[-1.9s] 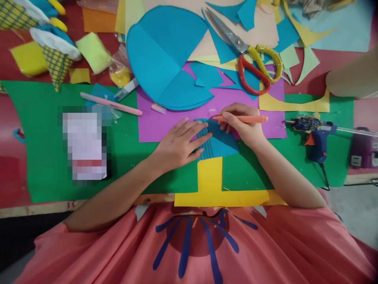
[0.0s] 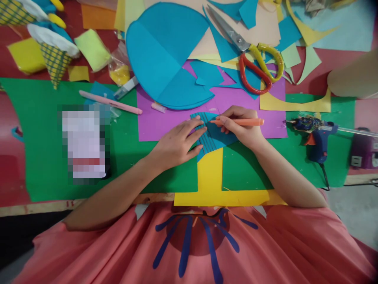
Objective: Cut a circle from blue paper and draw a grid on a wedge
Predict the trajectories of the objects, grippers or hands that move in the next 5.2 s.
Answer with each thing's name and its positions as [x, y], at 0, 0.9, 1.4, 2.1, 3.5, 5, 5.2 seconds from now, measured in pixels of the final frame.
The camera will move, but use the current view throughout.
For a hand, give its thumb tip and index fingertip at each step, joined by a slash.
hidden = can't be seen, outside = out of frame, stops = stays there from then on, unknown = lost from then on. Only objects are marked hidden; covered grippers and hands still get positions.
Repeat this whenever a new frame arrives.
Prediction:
orange marker pen: [237, 122] [236, 123] [238, 125] [236, 127] [235, 133] [237, 123] [237, 123]
left hand: [201, 144]/[208, 128] [201, 144]/[207, 131] [202, 144]/[207, 130] [201, 142]/[207, 122] [202, 142]/[207, 123] [204, 148]/[212, 136] [204, 148]/[212, 136]
right hand: [218, 116]/[218, 123] [215, 121]/[220, 129] [218, 125]/[226, 134] [215, 124]/[219, 132] [212, 135]/[226, 141] [215, 119]/[216, 124] [215, 119]/[216, 123]

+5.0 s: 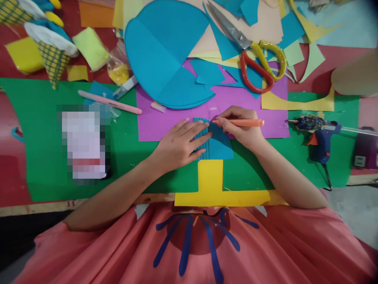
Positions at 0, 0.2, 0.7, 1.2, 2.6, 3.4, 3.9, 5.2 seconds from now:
blue paper wedge with drawn lines: [210, 141] [211, 141] [211, 141] [211, 141] [210, 136] [209, 133] [209, 132] [206, 131]
orange marker pen: [238, 122] [238, 122] [238, 123] [239, 124] [243, 119] [236, 126] [245, 126] [236, 132]
left hand: [205, 148]/[213, 136] [205, 148]/[212, 135] [204, 148]/[212, 135] [205, 148]/[210, 132] [204, 144]/[207, 124] [203, 141]/[208, 121] [202, 140]/[208, 120] [202, 139]/[205, 118]
right hand: [216, 119]/[217, 124] [216, 119]/[216, 123] [215, 120]/[216, 125] [216, 121]/[218, 127] [220, 114]/[222, 121] [213, 124]/[218, 130] [221, 120]/[221, 128] [215, 133]/[224, 140]

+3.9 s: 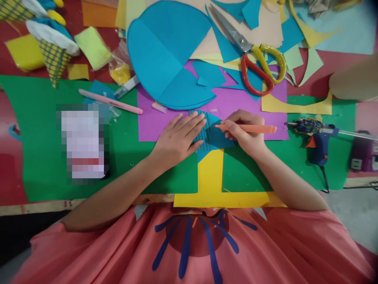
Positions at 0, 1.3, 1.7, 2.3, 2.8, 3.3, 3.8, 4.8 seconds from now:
blue paper wedge with drawn lines: [209, 133] [206, 132] [206, 132] [206, 131] [207, 131] [210, 141] stops
orange marker pen: [245, 128] [236, 133] [236, 135] [235, 137] [247, 123] [242, 122] stops
left hand: [203, 141]/[208, 121] [203, 140]/[206, 119] [203, 141]/[206, 119] [203, 141]/[206, 119] [202, 140]/[208, 121] [202, 147]/[215, 139] stops
right hand: [222, 121]/[222, 129] [215, 134]/[224, 141] [216, 138]/[227, 144] [216, 142]/[227, 147] [224, 118]/[224, 127] [218, 118]/[224, 124] [219, 119]/[224, 124] [220, 119]/[225, 127]

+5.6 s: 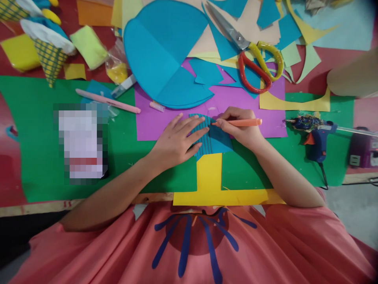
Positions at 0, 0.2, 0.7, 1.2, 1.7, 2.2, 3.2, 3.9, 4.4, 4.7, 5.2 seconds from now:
blue paper wedge with drawn lines: [207, 136] [207, 136] [205, 132] [205, 131] [205, 131] [202, 129] [202, 129] [202, 129] [205, 133] stops
orange marker pen: [237, 123] [237, 124] [241, 123] [235, 125] [237, 127] [237, 128] [235, 132] [240, 126] [242, 118] [240, 119] [238, 120]
left hand: [201, 142]/[209, 129] [201, 141]/[209, 129] [198, 137]/[206, 123] [198, 137]/[206, 123] [198, 137]/[207, 123] [196, 135]/[206, 121] [196, 135]/[206, 122] [196, 135]/[206, 121] [196, 139]/[209, 130] [198, 142]/[210, 133] [198, 142]/[210, 133]
right hand: [216, 121]/[220, 127] [216, 123]/[222, 130] [218, 118]/[222, 124] [213, 123]/[218, 129] [213, 129]/[222, 136] [215, 126]/[219, 133] [214, 134]/[227, 140] [217, 132]/[225, 138] [219, 112]/[223, 117] [219, 115]/[221, 120] [217, 117]/[220, 122]

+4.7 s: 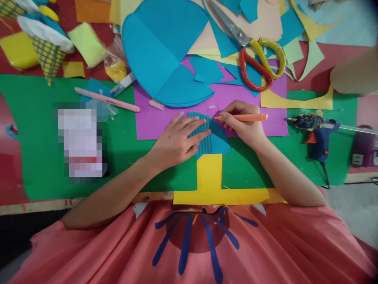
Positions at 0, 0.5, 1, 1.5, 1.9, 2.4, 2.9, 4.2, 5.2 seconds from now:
blue paper wedge with drawn lines: [205, 134] [205, 134] [206, 135] [206, 135] [205, 133] [204, 131] [204, 130] [201, 127] [201, 127]
orange marker pen: [240, 118] [239, 118] [238, 120] [239, 121] [244, 118] [237, 121] [238, 123] stops
left hand: [198, 140]/[210, 132] [198, 140]/[210, 132] [198, 141]/[211, 132] [198, 140]/[211, 132] [197, 139]/[210, 130] [196, 136]/[209, 125] stops
right hand: [219, 114]/[221, 118] [217, 115]/[220, 120] [218, 116]/[221, 121] [218, 120]/[224, 126] [222, 114]/[225, 121] [216, 118]/[220, 123] [216, 125]/[225, 132] [216, 126]/[225, 133] [217, 131]/[227, 137]

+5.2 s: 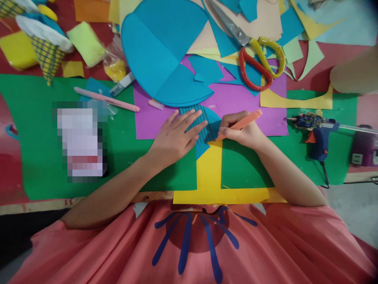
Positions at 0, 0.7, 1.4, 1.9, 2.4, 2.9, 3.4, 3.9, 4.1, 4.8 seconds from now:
blue paper wedge with drawn lines: [200, 127] [206, 138] [206, 138] [206, 138] [206, 138] [203, 130] [203, 130] [203, 130] [201, 129] [199, 128]
orange marker pen: [239, 125] [245, 118] [243, 119] [243, 119] [247, 117] [239, 119] [238, 119] [241, 120] [244, 118] [236, 122]
left hand: [198, 137]/[208, 123] [202, 147]/[214, 138] [202, 146]/[214, 137] [201, 147]/[214, 138] [202, 146]/[214, 137] [199, 139]/[210, 126] [199, 139]/[210, 126] [198, 140]/[210, 126] [197, 138]/[209, 124] [195, 135]/[206, 124]
right hand: [217, 130]/[227, 136] [219, 112]/[229, 122] [219, 114]/[230, 123] [220, 114]/[230, 123] [223, 114]/[231, 123] [215, 114]/[221, 120] [216, 116]/[223, 123] [217, 117]/[228, 126] [219, 112]/[228, 122] [214, 119]/[221, 125]

